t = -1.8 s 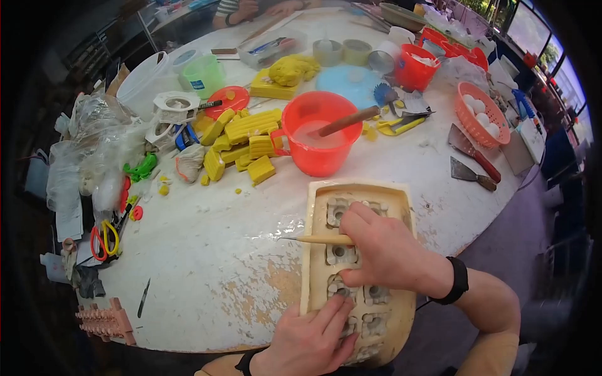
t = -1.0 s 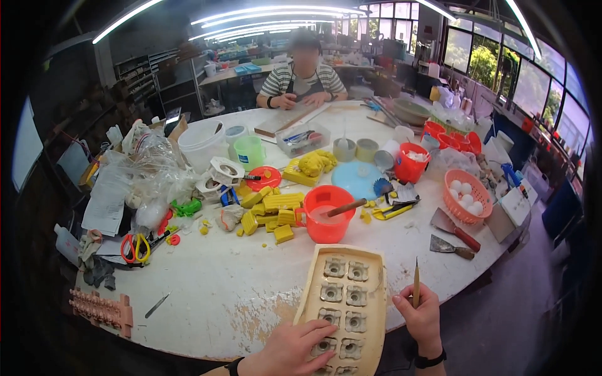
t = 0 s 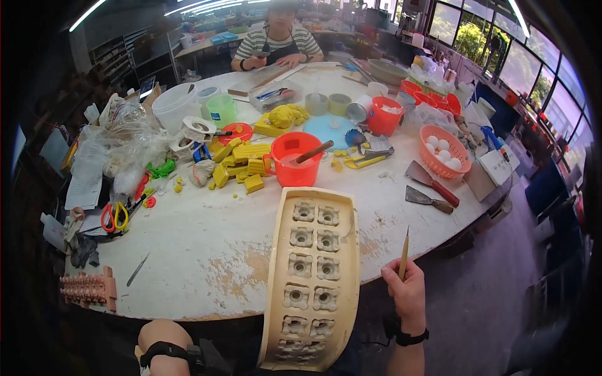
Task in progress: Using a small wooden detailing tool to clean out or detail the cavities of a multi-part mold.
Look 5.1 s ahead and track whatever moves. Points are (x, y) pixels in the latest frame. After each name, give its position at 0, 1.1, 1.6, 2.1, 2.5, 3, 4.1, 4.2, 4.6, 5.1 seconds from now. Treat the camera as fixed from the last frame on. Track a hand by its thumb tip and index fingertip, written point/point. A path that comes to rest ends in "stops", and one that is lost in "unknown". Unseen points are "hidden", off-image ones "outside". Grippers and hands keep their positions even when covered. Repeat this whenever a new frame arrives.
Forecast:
long beige multi-cavity mold: (313, 280) (310, 277) (311, 273) (310, 260) (311, 257) (311, 264) (313, 276) (309, 281) (310, 287) (295, 298)
wooden detailing tool: (404, 261) (379, 240) (316, 245) (316, 247) (337, 243) (313, 251) (374, 235) (411, 223) (358, 197) (375, 246)
right hand: (383, 267)/(387, 269) (357, 258)/(367, 254) (328, 261)/(331, 245) (328, 266)/(332, 247) (331, 263)/(342, 244) (334, 259)/(331, 240) (353, 231)/(359, 240) (390, 214)/(381, 234) (346, 205)/(353, 203) (362, 200)/(362, 205)

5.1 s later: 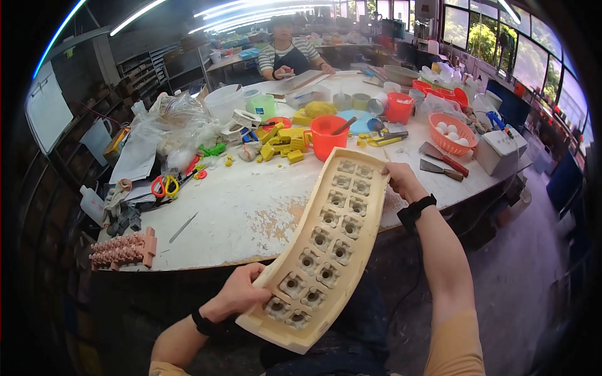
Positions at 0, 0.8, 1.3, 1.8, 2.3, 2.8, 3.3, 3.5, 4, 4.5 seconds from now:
long beige multi-cavity mold: (329, 246) (299, 218) (299, 218) (299, 218) (299, 218) (311, 219) stops
wooden detailing tool: (395, 204) (418, 270) (371, 204) (443, 193) (476, 204) (397, 188) (380, 220) (377, 225) (381, 225) (374, 229)
left hand: (269, 294)/(273, 278) (266, 294)/(282, 261) (274, 278)/(287, 255) (280, 272)/(297, 244) (324, 245)/(333, 217) (330, 255)/(330, 230) (322, 256)/(327, 234) (320, 255)/(326, 235) (311, 256)/(319, 240) (312, 254)/(323, 235)
right hand: (383, 169)/(383, 174) (407, 261)/(415, 249) (375, 212)/(373, 209) (427, 203)/(426, 201) (486, 184)/(460, 190) (377, 187)/(370, 199) (357, 222)/(354, 212) (354, 224)/(354, 217) (357, 224)/(360, 220) (354, 227)/(360, 222)

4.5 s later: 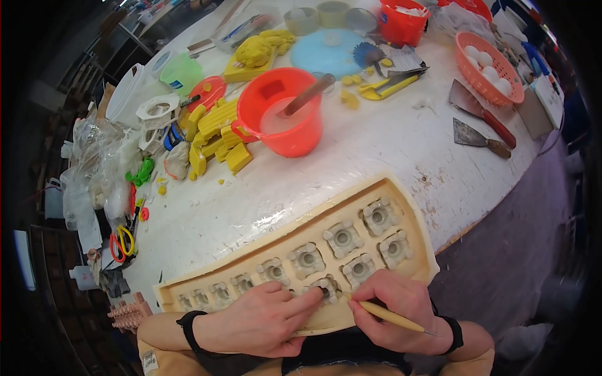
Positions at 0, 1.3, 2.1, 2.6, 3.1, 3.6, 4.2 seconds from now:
wooden detailing tool: (384, 313) (365, 333) (365, 335) (356, 334) (357, 333) (358, 333) (370, 326)
right hand: (354, 303)/(363, 301) (345, 312)/(347, 307) (351, 319)/(355, 312) (348, 319)/(349, 313) (347, 316)/(351, 309) (346, 316)/(346, 307) (349, 307)/(355, 306)

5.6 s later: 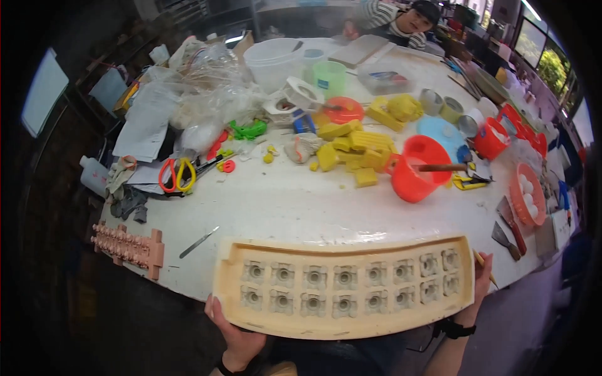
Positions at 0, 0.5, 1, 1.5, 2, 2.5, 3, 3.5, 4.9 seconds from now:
long beige multi-cavity mold: (345, 290) (362, 283) (380, 280) (372, 282) (360, 294) (361, 287) (356, 285) (358, 280) (351, 274)
wooden detailing tool: (483, 265) hidden hidden hidden (482, 273) (475, 272) (469, 274) (474, 274) (478, 274)
metal scalpel: (198, 243) (198, 243) (209, 241) (194, 218) stops
left hand: (269, 316)/(215, 297) (282, 308)/(245, 270) (196, 252)/(194, 237) (185, 234)/(183, 220) (189, 276)/(184, 263) (243, 276)/(224, 246) (228, 262)/(215, 246) (228, 265)/(218, 250) (239, 260)/(228, 242)
right hand: (489, 256)/(476, 254) (501, 267)/(482, 256) (502, 274)/(485, 259) (496, 267)/(479, 258) (489, 273)/(474, 266) (482, 270)/(466, 267) (477, 277)/(465, 273) (479, 275)/(466, 271) (487, 272)/(470, 268)

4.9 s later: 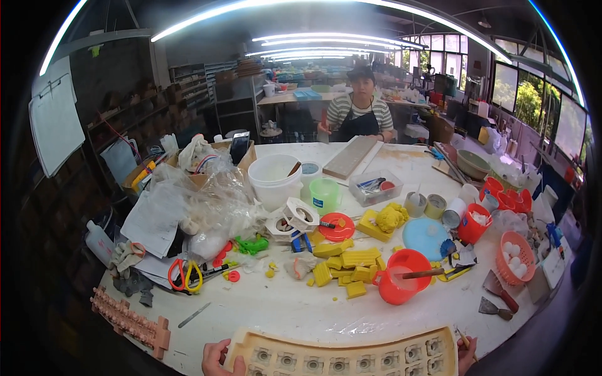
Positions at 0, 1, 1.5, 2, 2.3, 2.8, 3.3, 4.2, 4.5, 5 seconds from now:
wooden detailing tool: (467, 343) (466, 339) (466, 339) (467, 340) (467, 341) (468, 345) (466, 347) (463, 339) (461, 347) (436, 349)
left hand: (239, 357)/(229, 342) (236, 354)/(224, 343) (236, 355)/(224, 343) (237, 356)/(225, 344) (237, 355)/(226, 345) (236, 354)/(225, 344) (246, 367)/(232, 353) outside/(267, 373) outside/(255, 371) (222, 366)/(221, 364)
right hand: (475, 339)/(458, 340) (470, 336)/(464, 327) (465, 337)/(462, 329) (454, 343)/(459, 333) (446, 348)/(451, 339) (446, 346)/(453, 337) (447, 346)/(452, 337) (457, 328)/(450, 324) (455, 336)/(451, 330) (431, 339)/(426, 332)

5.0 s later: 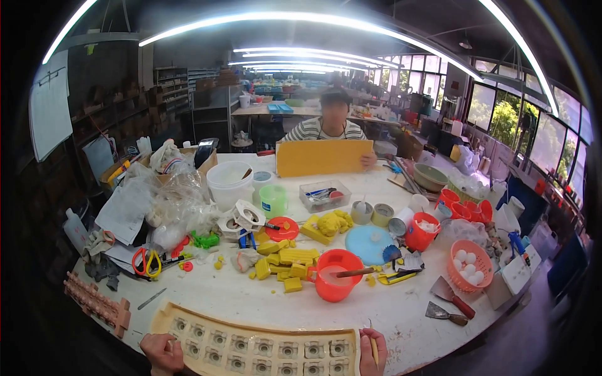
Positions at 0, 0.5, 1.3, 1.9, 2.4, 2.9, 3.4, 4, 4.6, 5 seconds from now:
long beige multi-cavity mold: (262, 354) (264, 349) (241, 340) stops
wooden detailing tool: (374, 349) (387, 360) hidden hidden hidden hidden hidden hidden hidden hidden
left hand: (171, 344)/(170, 341) (207, 360)/(201, 343) (211, 350)/(205, 341) (211, 349)/(208, 343) stops
right hand: (367, 338)/(364, 332) (375, 354)/(376, 344) (396, 352)/(399, 345) (381, 356)/(385, 348) stops

